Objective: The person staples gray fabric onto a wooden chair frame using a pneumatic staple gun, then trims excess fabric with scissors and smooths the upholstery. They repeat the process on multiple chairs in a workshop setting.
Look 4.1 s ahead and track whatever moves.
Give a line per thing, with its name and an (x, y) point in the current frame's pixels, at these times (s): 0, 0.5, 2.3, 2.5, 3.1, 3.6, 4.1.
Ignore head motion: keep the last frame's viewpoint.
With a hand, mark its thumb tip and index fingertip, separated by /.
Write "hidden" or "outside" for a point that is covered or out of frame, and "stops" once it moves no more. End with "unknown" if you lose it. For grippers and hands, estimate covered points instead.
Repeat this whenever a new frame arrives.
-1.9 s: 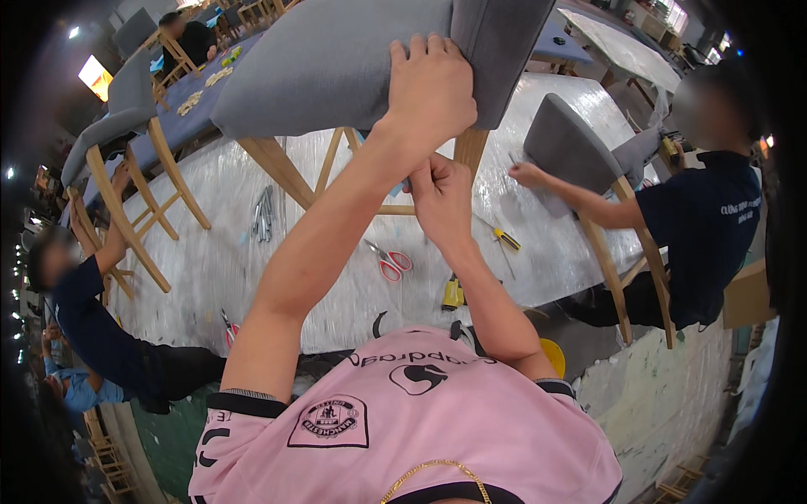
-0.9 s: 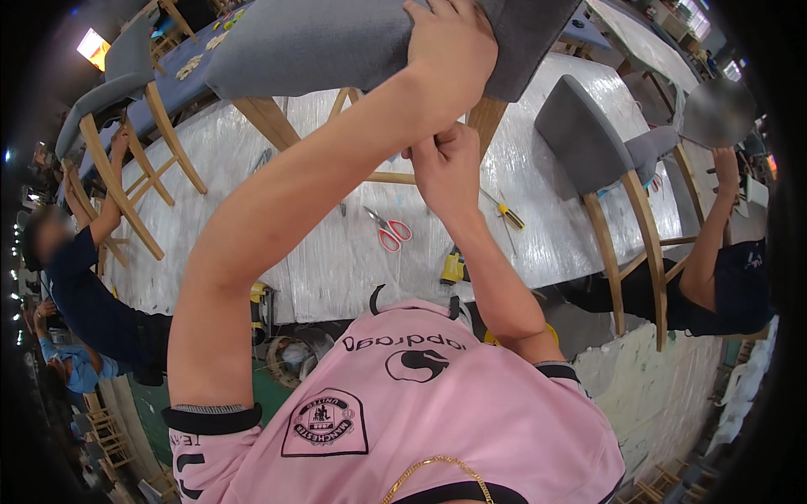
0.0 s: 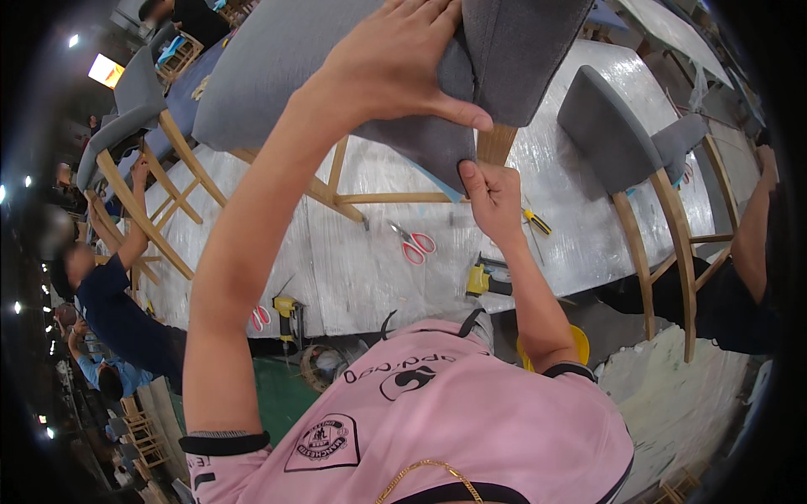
wooden chair with gray upholstery: (372, 94) (385, 95) (358, 102) (370, 98) (374, 90) (375, 78) (389, 78)
left hand: (478, 121)/outside (473, 107)/outside (467, 71)/(452, 5) (467, 110)/outside (490, 124)/outside (514, 112)/(457, 8) (338, 34)/(302, 7)
right hand: (458, 166)/(466, 192) (422, 168)/(428, 208) (441, 163)/(453, 198) (453, 170)/(461, 196) (461, 155)/(476, 170) (483, 146)/(490, 157) (490, 146)/(489, 148)

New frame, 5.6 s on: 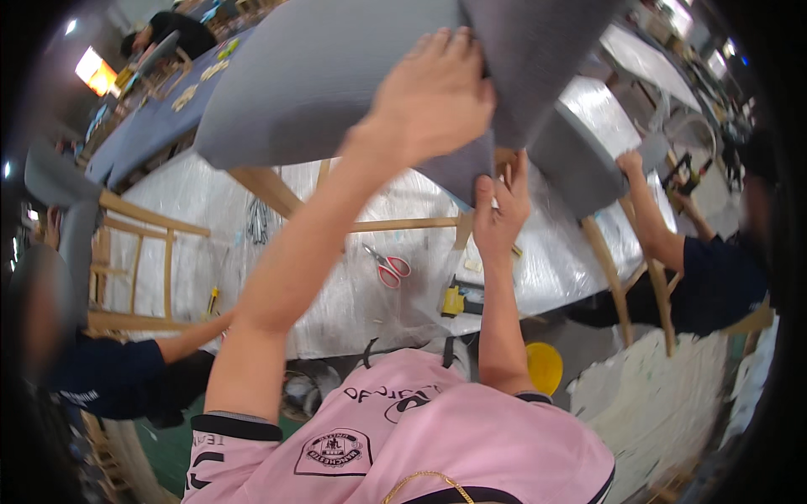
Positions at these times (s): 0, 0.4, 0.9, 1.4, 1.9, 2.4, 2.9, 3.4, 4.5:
wooden chair with gray upholstery: (385, 107) (401, 127) (387, 118) (396, 122) (383, 99) (370, 93) (368, 112) (394, 114) (390, 143)
left hand: (495, 94)/(465, 39) (493, 150)/(456, 32) (431, 174)/(430, 151) (466, 175)/(452, 150) (489, 175)/(473, 162) (487, 173)/(457, 163) (464, 177)/(470, 180) (402, 160)/(444, 140) (481, 159)/(447, 43)
right hand: (477, 176)/(483, 187) (459, 180)/(473, 186) (463, 180)/(476, 191) (467, 185)/(469, 176) (500, 193)/(489, 197) (495, 191)/(471, 186) (479, 188)/(459, 191) (452, 198)/(454, 220) (467, 184)/(473, 196)

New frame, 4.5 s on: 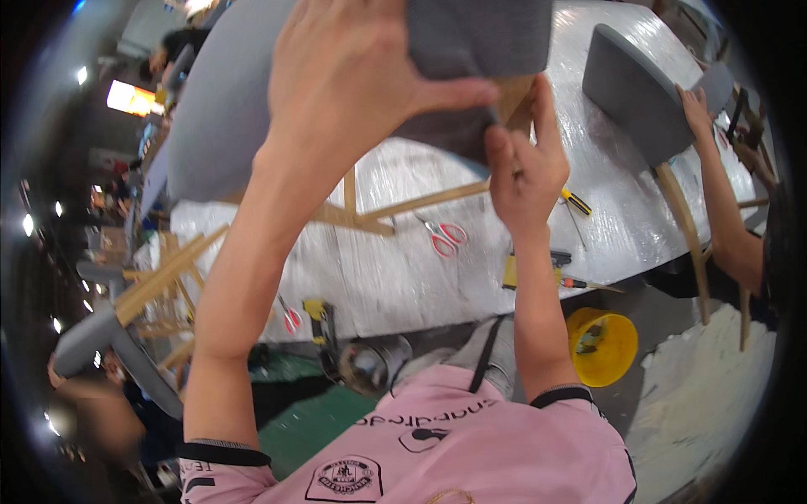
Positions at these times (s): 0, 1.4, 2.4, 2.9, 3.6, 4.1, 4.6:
wooden chair with gray upholstery: (353, 94) (379, 101) (378, 85) (376, 56) outside outside outside
left hand: (485, 87)/outside (450, 95)/outside (448, 88)/outside (454, 17)/outside outside outside outside
right hand: (480, 127)/(499, 142) (473, 131)/(475, 132) (476, 118)/(467, 117) (471, 43)/(468, 51) (446, 14)/(460, 5) outside outside

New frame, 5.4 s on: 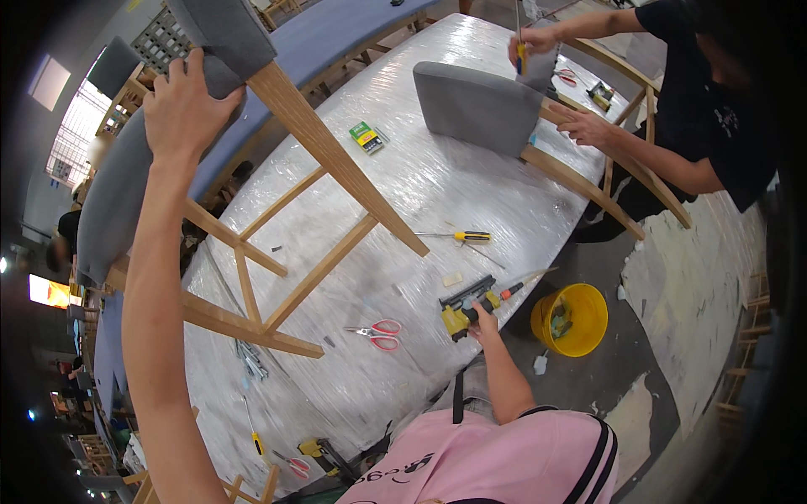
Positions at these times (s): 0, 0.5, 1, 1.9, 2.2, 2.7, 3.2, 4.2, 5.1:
wooden chair with gray upholstery: (189, 157) (184, 169) (188, 162) (185, 169) (188, 160) (180, 178) (216, 248) (277, 228) (251, 232)
yellow pneumatic staple gun: (470, 307) (461, 283) (332, 144) (292, 159) (304, 156) (403, 224) (485, 307) (469, 311) (472, 308)
left hand: (232, 86)/(197, 50) (232, 89)/(198, 56) (243, 79)/(209, 55) (226, 98)/(203, 60) (231, 99)/(207, 57) (228, 132)/(190, 75) (247, 191)/(232, 123) (215, 380)/(215, 360) (224, 458)/(200, 459)
right hand: (472, 303)/(473, 311) (461, 280)/(463, 264) (290, 153)/(302, 138) (275, 158)/(266, 157) (280, 159)/(271, 153) (375, 249)/(390, 226) (481, 304)/(476, 306) (465, 322)/(464, 318) (500, 261)/(498, 254)

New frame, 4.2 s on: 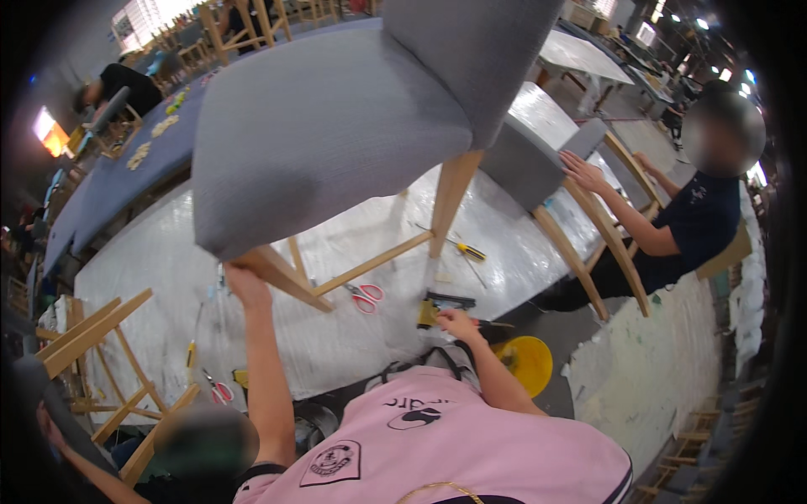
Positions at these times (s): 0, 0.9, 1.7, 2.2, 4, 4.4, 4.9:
wooden chair with gray upholstery: (353, 157) (356, 142) (336, 154) (345, 138) (370, 152) (329, 115) (336, 97)
yellow and black screwdriver: (462, 247) (462, 247) (465, 262) (462, 293) (469, 295) (453, 219) (403, 111)
left hand: (221, 251)/(228, 236) (221, 305)/(187, 300) (204, 246)/(210, 233) (232, 211)/(232, 201) (420, 163)/(429, 154) (370, 112)/(377, 102) (384, 85)/(378, 80)
right hand: (438, 319)/(437, 317) (482, 287)/(482, 282) (466, 274)/(471, 266) (467, 288)/(463, 279) (432, 296)/(436, 290) (411, 221)/(412, 215) (378, 100)/(378, 97)

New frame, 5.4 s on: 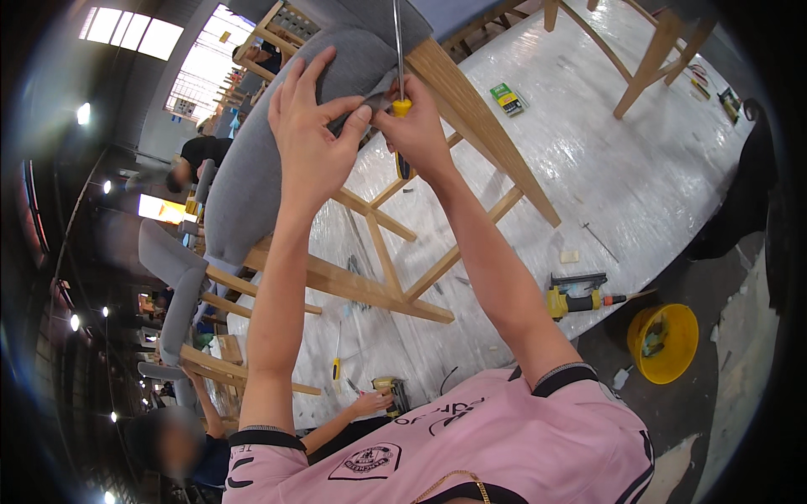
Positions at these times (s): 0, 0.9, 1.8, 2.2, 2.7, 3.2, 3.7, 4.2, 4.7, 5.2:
wooden chair with gray upholstery: (315, 145) (312, 136) (314, 145) (316, 153) (330, 144) (352, 174) (380, 201) (380, 192) (374, 199) (379, 199)
yellow and black screwdriver: (401, 106) (417, 194) (369, 204) (340, 206) (355, 204) (415, 230) (444, 267) (475, 261) (464, 264) (449, 273)
left hand: (368, 114)/(362, 104) (344, 91)/(335, 83) (367, 113)/(361, 106) (375, 123)/(366, 116) (365, 67)/(325, 27) (408, 115)/(350, 35) (451, 160)/(390, 64) (454, 160)/(398, 74) (460, 153)/(401, 61) (465, 152)/(400, 60)
right hand: (365, 114)/(385, 98) (416, 195)/(409, 217) (368, 193)/(358, 225) (348, 170)/(334, 194) (362, 177)/(344, 213) (418, 189)/(411, 240) (449, 242)/(441, 279) (471, 248)/(471, 282) (475, 230)/(465, 281) (466, 233)/(446, 285)

